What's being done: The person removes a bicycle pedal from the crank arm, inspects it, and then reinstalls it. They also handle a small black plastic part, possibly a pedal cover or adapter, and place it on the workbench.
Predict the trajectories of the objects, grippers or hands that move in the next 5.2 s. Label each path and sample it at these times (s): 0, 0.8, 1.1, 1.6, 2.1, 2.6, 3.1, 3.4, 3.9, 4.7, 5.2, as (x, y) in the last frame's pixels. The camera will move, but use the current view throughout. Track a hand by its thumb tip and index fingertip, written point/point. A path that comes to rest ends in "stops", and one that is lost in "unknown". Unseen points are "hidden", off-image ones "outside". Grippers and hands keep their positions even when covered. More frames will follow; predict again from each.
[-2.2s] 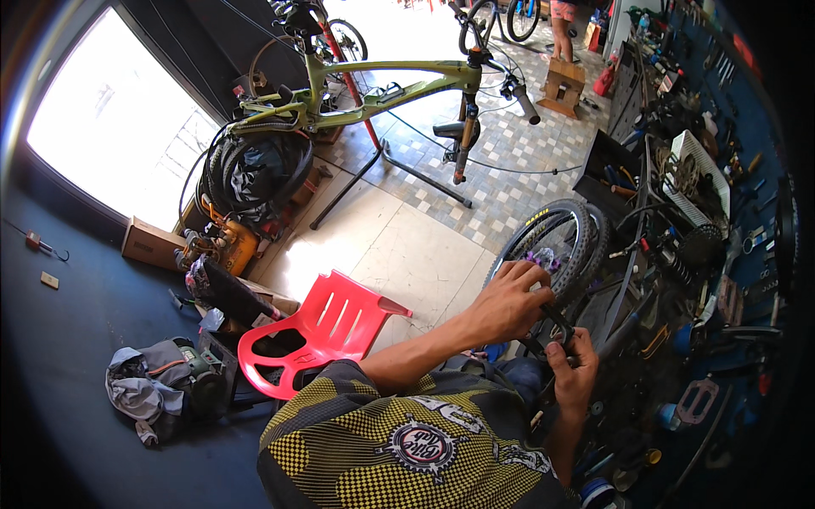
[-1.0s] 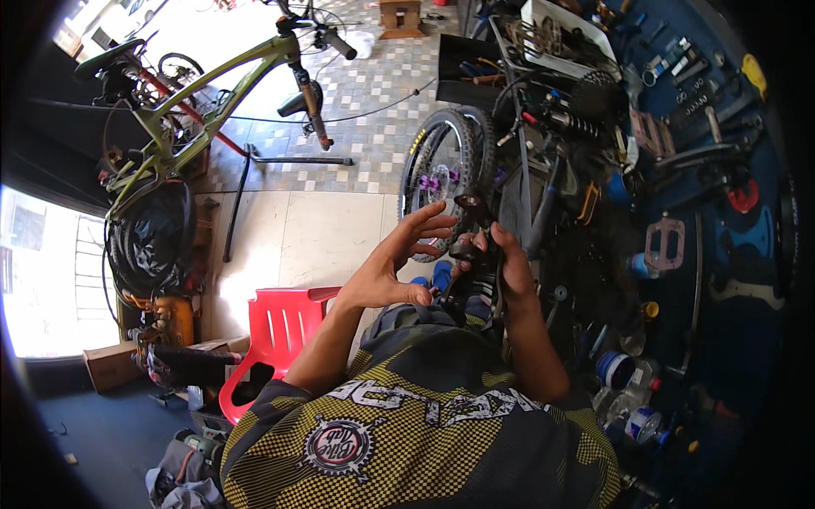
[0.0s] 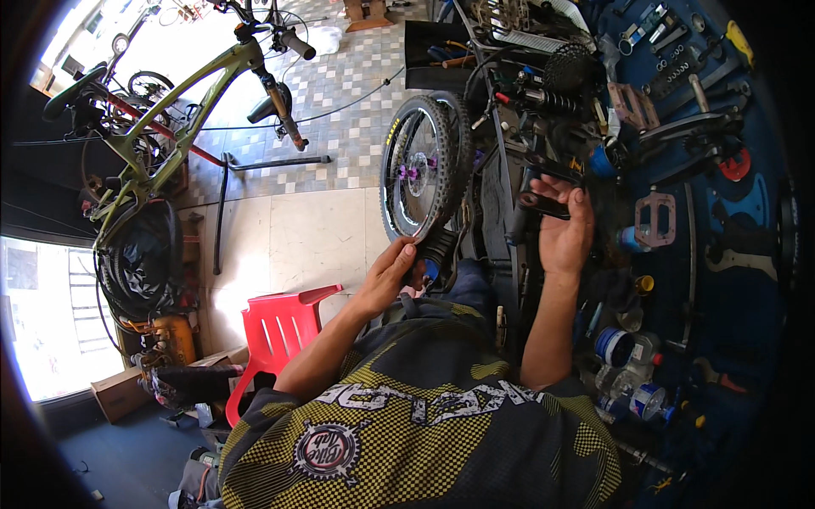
black suspension rocker link: (418, 265) (428, 242) (429, 237) (437, 255) (442, 234) (398, 225) (364, 179) (296, 176) (195, 180) (158, 163) (163, 156)
small black forked link: (548, 188) (554, 219) (553, 218) hidden hidden hidden hidden hidden hidden hidden hidden
left hand: (409, 244)/(427, 248) (398, 236)/(425, 248) (397, 232)/(426, 243) (407, 235)/(434, 236) (397, 229)/(410, 215) (400, 248)/(388, 199) (371, 182)/(354, 147) (293, 176)/(279, 149) (196, 186)/(190, 168) (157, 164)/(152, 155) (138, 182)/(133, 176)
right hand: (577, 193)/(560, 195) (543, 232)/(553, 225) (540, 229)/(549, 222) (442, 260)/(432, 232) (453, 247)/(434, 210) (398, 255)/(395, 215) (373, 228)/(362, 174) (312, 216)/(294, 171) (201, 201)/(195, 171) (157, 173)/(158, 157) (158, 168)/(160, 149)

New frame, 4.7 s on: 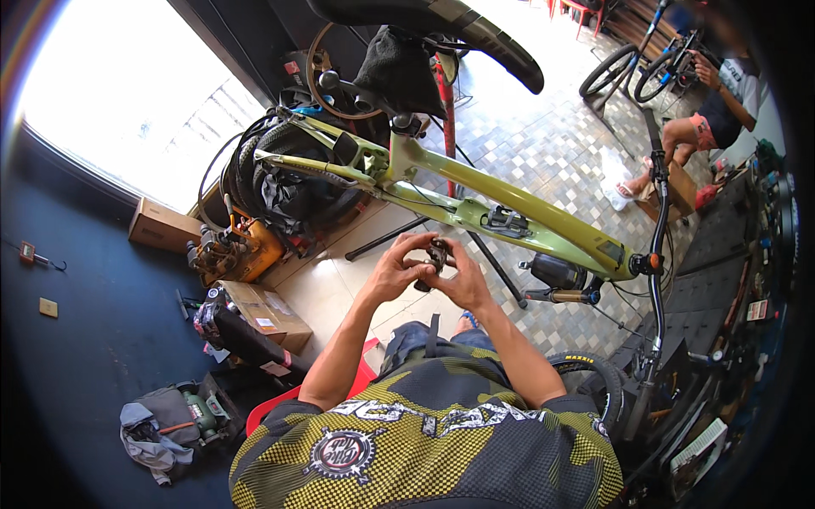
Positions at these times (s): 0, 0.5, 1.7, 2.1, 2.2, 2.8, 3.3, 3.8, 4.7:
black suspension rocker link: (434, 261) (432, 199) (429, 196) (431, 195) (433, 194) (434, 194) (433, 194) (444, 197) (442, 204)
left hand: (434, 270)/(436, 235) (381, 199)/(380, 178) (348, 179)/(349, 169) stops
right hand: (422, 274)/(437, 239) (415, 206)/(436, 182) (416, 199)/(426, 187) (417, 198)/(425, 186) (419, 199)/(428, 186) (421, 199)/(429, 185) (421, 199)/(428, 184) (431, 204)/(439, 184) (434, 218)/(450, 190)

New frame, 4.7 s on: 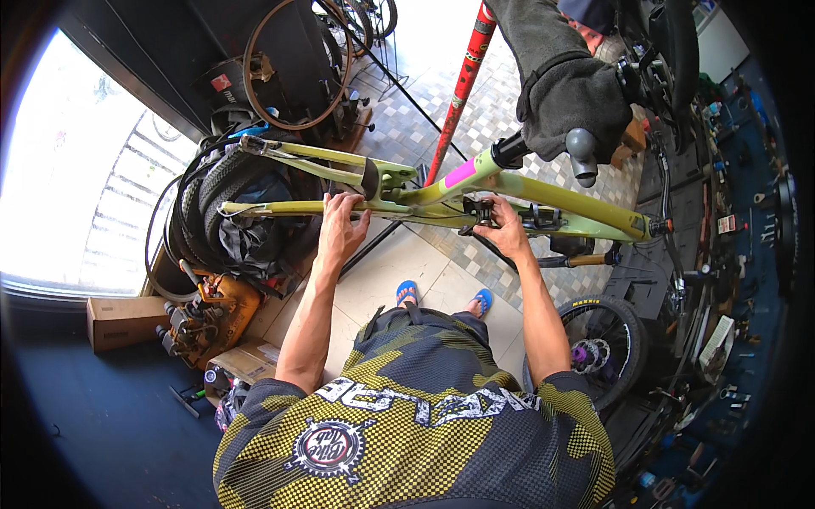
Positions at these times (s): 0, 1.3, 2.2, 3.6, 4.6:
black suspension rocker link: (478, 214) (480, 221) (471, 211) (461, 205) (462, 210)
right hand: (473, 230)/(482, 197) (477, 239)/(486, 205) (469, 226)/(478, 190) (447, 211)/(451, 192) (448, 216)/(451, 195)

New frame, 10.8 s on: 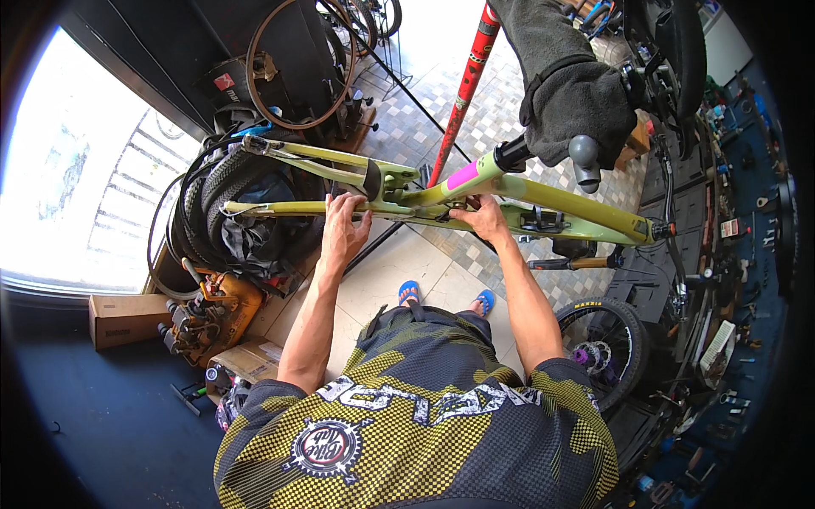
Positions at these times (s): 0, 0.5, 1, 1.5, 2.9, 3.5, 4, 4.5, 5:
black suspension rocker link: (465, 205) (468, 204) (484, 211) (479, 211) (477, 207) (471, 204) (467, 204) (476, 206) (491, 210)
right hand: (450, 214)/(453, 192) (453, 213)/(456, 192) (481, 225)/(492, 192) (477, 223)/(487, 189) (468, 220)/(477, 186) (459, 214)/(463, 192) (455, 213)/(458, 193) (465, 217)/(472, 189) (486, 228)/(498, 192)

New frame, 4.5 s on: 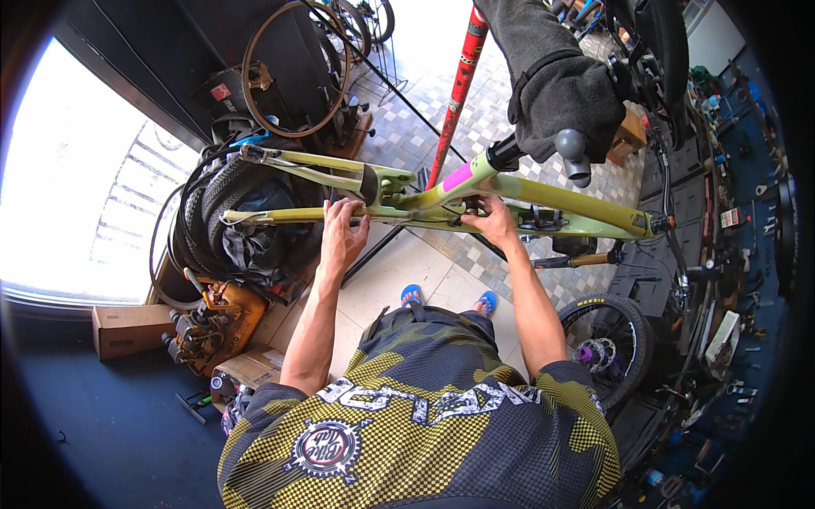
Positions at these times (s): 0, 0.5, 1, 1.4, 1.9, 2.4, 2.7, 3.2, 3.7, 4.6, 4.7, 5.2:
right hand: (462, 219)/(468, 190) (483, 228)/(494, 192) (481, 225)/(493, 190) (480, 225)/(492, 191) (478, 224)/(487, 192) (476, 223)/(487, 190) (477, 224)/(488, 191) (481, 228)/(490, 191) (467, 218)/(473, 191) (447, 217)/(449, 199) (447, 217)/(448, 200) (458, 218)/(464, 193)

